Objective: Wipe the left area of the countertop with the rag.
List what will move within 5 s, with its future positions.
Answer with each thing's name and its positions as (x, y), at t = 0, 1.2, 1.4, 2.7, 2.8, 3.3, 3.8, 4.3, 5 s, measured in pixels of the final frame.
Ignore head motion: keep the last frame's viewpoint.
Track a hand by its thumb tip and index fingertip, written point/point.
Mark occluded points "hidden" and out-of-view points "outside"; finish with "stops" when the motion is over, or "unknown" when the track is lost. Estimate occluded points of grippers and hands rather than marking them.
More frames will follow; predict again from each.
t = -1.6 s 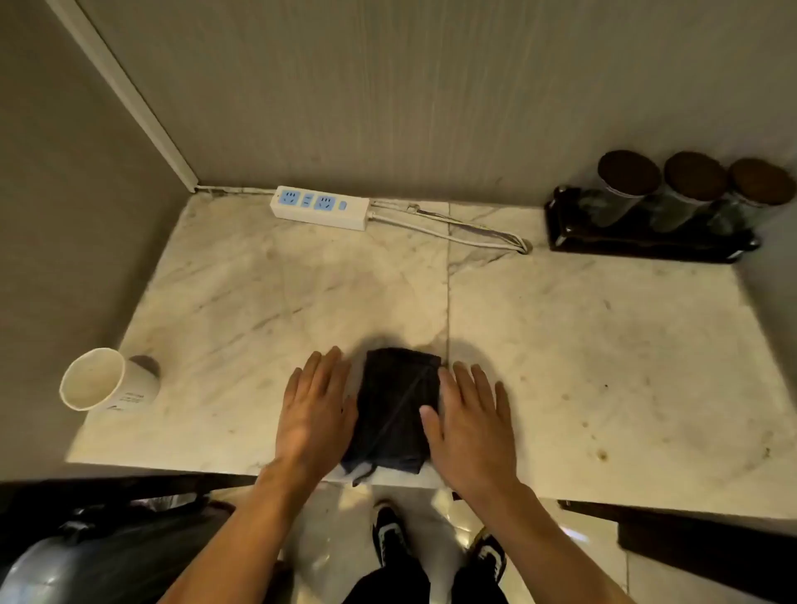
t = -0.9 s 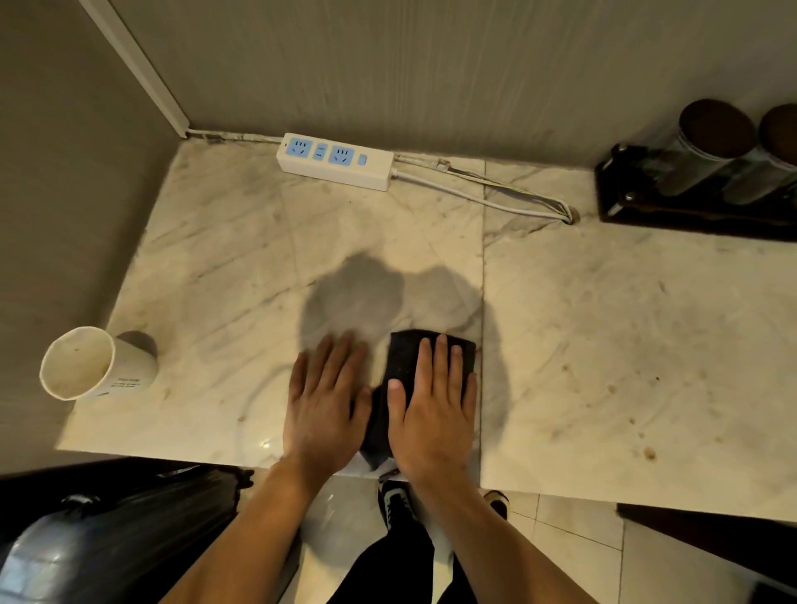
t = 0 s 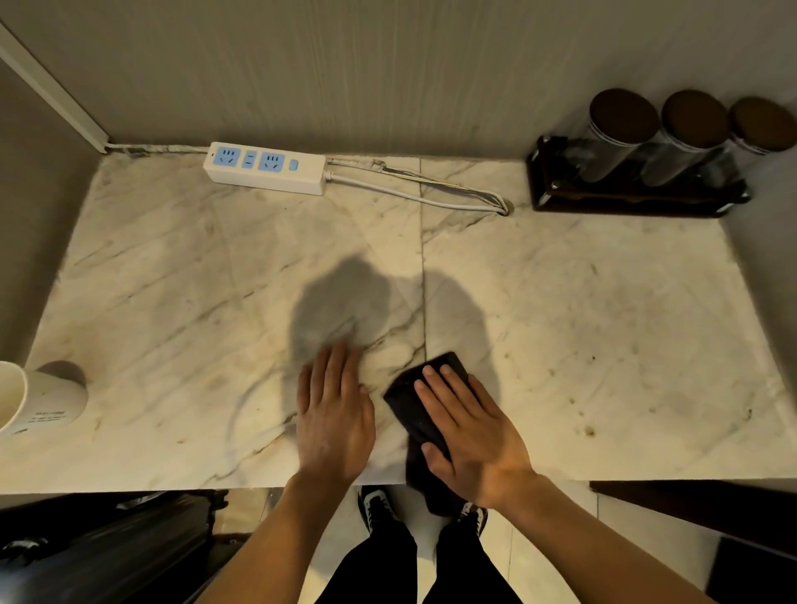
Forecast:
dark gray rag: (438, 426) (448, 267) (456, 262) (504, 405) (508, 417) (530, 431) (534, 378) (531, 324) (544, 256)
left hand: (359, 386)/(347, 351) (404, 378)/(380, 342) (404, 378)/(381, 341) (406, 376)/(381, 337) (407, 376)/(381, 337) (441, 364)/(420, 329) (453, 359)/(426, 328) stops
right hand: (425, 438)/(424, 378) (426, 261)/(447, 219) (438, 252)/(461, 217) (489, 395)/(522, 363) (491, 408)/(519, 371) (525, 439)/(514, 384) (527, 384)/(514, 336) (522, 325)/(513, 282) (533, 248)/(557, 221)

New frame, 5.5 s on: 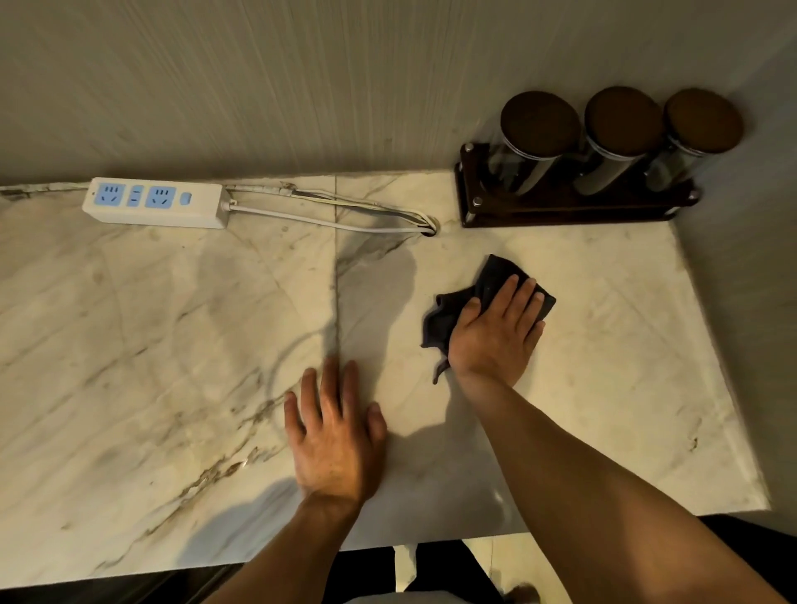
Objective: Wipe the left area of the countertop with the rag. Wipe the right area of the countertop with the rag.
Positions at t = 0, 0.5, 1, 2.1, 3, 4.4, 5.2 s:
dark gray rag: (486, 314) (494, 374) (506, 440) (538, 445) (527, 326) (559, 332) (585, 456)
left hand: (371, 409)/(343, 370) (371, 409)/(344, 372) (372, 405)/(345, 366) (443, 414)/(415, 377) stops
right hand: (481, 303)/(520, 280) (490, 363)/(531, 339) (499, 431)/(540, 401) (529, 449)/(514, 393) (517, 321)/(516, 275) (554, 319)/(596, 300) (583, 446)/(619, 415)

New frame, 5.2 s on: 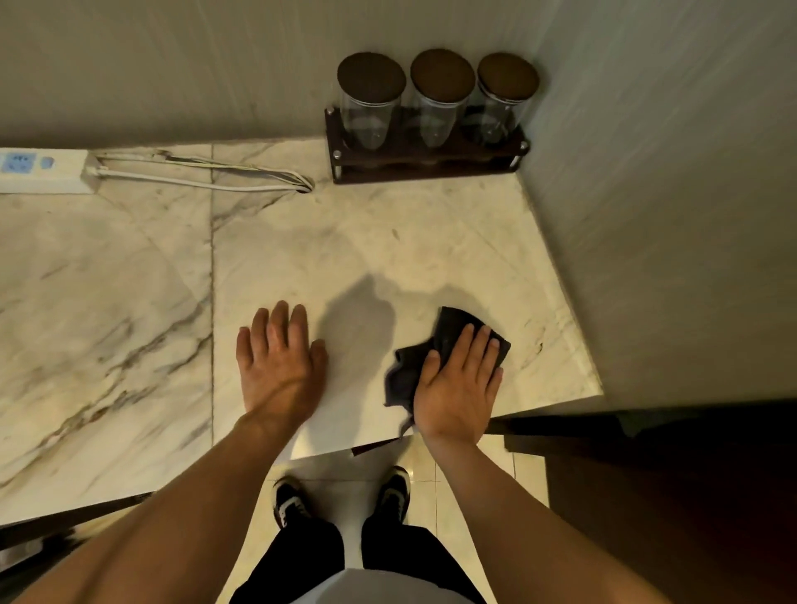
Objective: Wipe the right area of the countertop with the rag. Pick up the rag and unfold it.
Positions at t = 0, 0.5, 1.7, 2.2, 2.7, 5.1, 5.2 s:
dark gray rag: (445, 365) (471, 380) (461, 252) (473, 215) (491, 229) (307, 454) (272, 460)
left hand: (318, 343)/(295, 314) (375, 338)/(357, 300) (378, 343)/(356, 306) (378, 345)/(357, 308) (378, 345)/(357, 309) (250, 379)/(257, 382) (211, 379)/(215, 375)
right hand: (438, 354)/(472, 328) (461, 376)/(468, 331) (452, 246)/(453, 211) (467, 202)/(484, 177) (492, 220)/(515, 200) unknown

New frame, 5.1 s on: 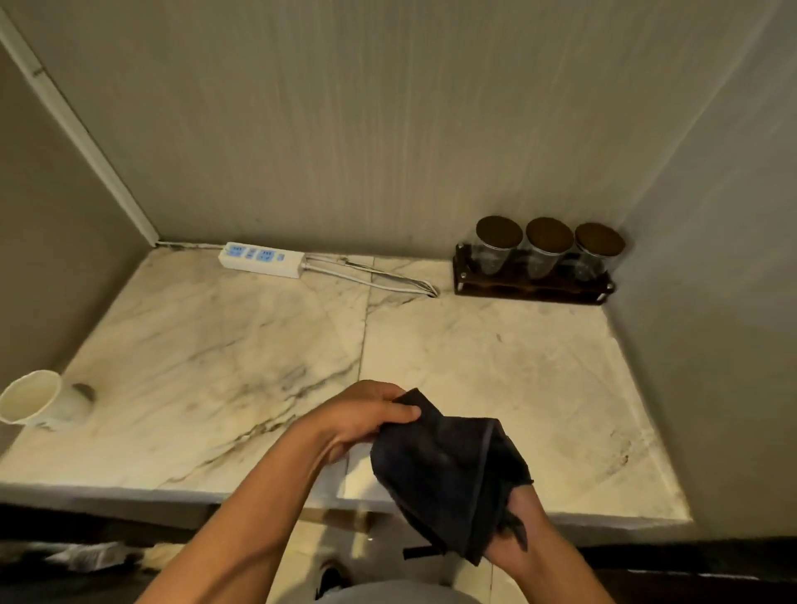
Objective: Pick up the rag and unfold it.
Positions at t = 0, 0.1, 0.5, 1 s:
dark gray rag: (448, 476) (430, 470) (340, 394) (303, 418)
left hand: (418, 412)/(420, 416) (391, 407)/(393, 405) (296, 391)/(302, 381) (270, 439)/(269, 430)

